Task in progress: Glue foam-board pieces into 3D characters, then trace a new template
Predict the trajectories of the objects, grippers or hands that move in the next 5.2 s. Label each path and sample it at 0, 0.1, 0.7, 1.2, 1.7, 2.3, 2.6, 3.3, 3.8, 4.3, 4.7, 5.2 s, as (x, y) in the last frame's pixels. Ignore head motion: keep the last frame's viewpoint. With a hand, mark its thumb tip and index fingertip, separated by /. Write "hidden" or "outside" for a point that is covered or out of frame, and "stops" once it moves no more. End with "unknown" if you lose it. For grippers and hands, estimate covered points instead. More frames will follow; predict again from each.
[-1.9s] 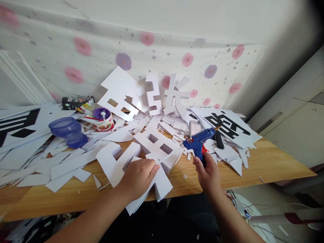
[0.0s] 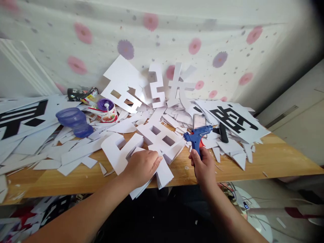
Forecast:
blue hot glue gun: (196, 136) (195, 136) (196, 135) (190, 134) (182, 129) (190, 124) (160, 136) (145, 148) (146, 147) (149, 144) (151, 142) (155, 140)
white 3D foam-board character 的: (147, 150) (146, 150) (145, 150) (145, 149) (144, 150) (142, 152) (143, 152) (143, 155) stops
left hand: (160, 156)/(152, 165) (160, 156)/(152, 165) (161, 156)/(152, 166) (160, 156)/(152, 166) (160, 157)/(152, 165) (168, 181)/(162, 163) (160, 176)/(160, 173) (157, 178)/(162, 172) (158, 178)/(162, 171) (157, 177)/(162, 171) (157, 178)/(162, 171) (138, 164)/(143, 155)
right hand: (192, 148)/(192, 153) (192, 148)/(192, 153) (193, 149)/(192, 152) (186, 149)/(189, 150) (181, 142)/(192, 134) (181, 134)/(180, 130) (158, 149)/(158, 149) (148, 159)/(147, 160) (150, 157)/(150, 158) unknown

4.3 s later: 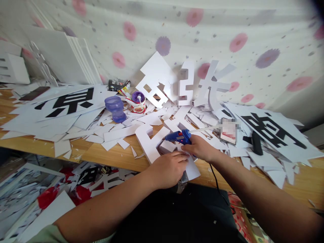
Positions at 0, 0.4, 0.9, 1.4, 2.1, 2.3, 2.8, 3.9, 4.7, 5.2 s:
blue hot glue gun: (179, 137) (181, 136) (185, 135) (184, 136) (185, 135) (183, 136) (182, 137) outside outside hidden
white 3D foam-board character 的: (171, 146) (172, 146) (174, 146) (174, 147) (173, 146) (173, 146) (173, 147) hidden hidden (178, 145)
left hand: (185, 169)/(189, 165) (184, 170)/(189, 165) (170, 153)/(175, 146) (163, 154)/(161, 138) stops

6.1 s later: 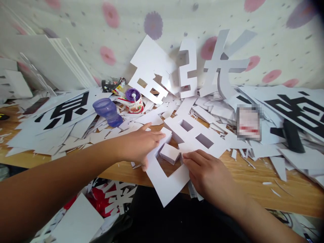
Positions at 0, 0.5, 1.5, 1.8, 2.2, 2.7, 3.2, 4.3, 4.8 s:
left hand: (146, 165)/(157, 151) (147, 165)/(158, 150) (142, 156)/(164, 139) (144, 154)/(156, 147) (143, 157)/(146, 150) (146, 154)/(149, 149) (154, 152)/(152, 146) (147, 153)/(156, 144) (144, 152)/(152, 143)
right hand: (190, 165)/(184, 170) (191, 168)/(186, 171) (189, 169)/(188, 171) (191, 171)/(188, 172) (190, 169)/(188, 171) (174, 142)/(163, 143) (173, 144)/(166, 146) (175, 139)/(171, 145) (174, 141)/(171, 145)

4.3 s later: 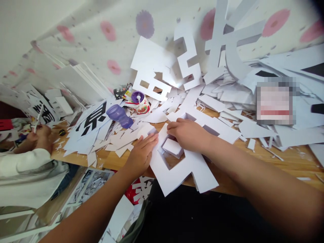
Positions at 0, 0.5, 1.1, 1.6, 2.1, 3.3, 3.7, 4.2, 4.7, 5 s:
white 3D foam-board character 的: (183, 145) (184, 141) (183, 141) (184, 142) (183, 141) (182, 140) stops
left hand: (150, 148)/(160, 140) (148, 148)/(155, 139) (144, 132)/(146, 127) (166, 121)/(172, 114) (167, 124)/(175, 117) stops
right hand: (176, 134)/(174, 139) (175, 135)/(173, 139) (176, 135)/(170, 139) (176, 136)/(172, 139) (209, 113)/(198, 113) (205, 118)/(196, 113) stops

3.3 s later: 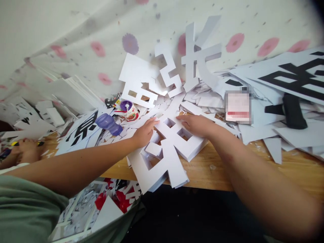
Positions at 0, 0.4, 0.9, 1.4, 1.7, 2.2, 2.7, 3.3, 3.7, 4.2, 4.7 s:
right hand: (182, 123)/(176, 119) (182, 121)/(175, 119) (182, 122)/(175, 118) (182, 122)/(176, 118) (183, 122)/(176, 118) (182, 122)/(176, 118) (182, 122)/(176, 117) (182, 122)/(175, 118) (182, 123)/(175, 118) (164, 140)/(159, 135) (151, 154)/(148, 142)

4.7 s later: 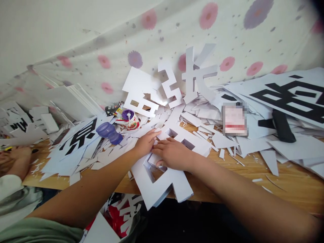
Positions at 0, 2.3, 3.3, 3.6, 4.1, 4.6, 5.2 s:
white 3D foam-board character 的: (167, 156) (165, 157) (163, 159) (155, 138) (155, 81) (150, 87) (135, 74)
left hand: (154, 138)/(160, 133) (85, 168)/(87, 171) (134, 167)/(139, 163) (127, 160)/(127, 156) (168, 132)/(157, 124) (155, 126)/(164, 108) (149, 102)/(146, 89)
right hand: (155, 165)/(151, 153) (157, 166)/(151, 151) (164, 147)/(159, 132) (219, 137)/(222, 126) (165, 118)/(176, 107) (200, 83)/(188, 87) (164, 102)/(170, 78)

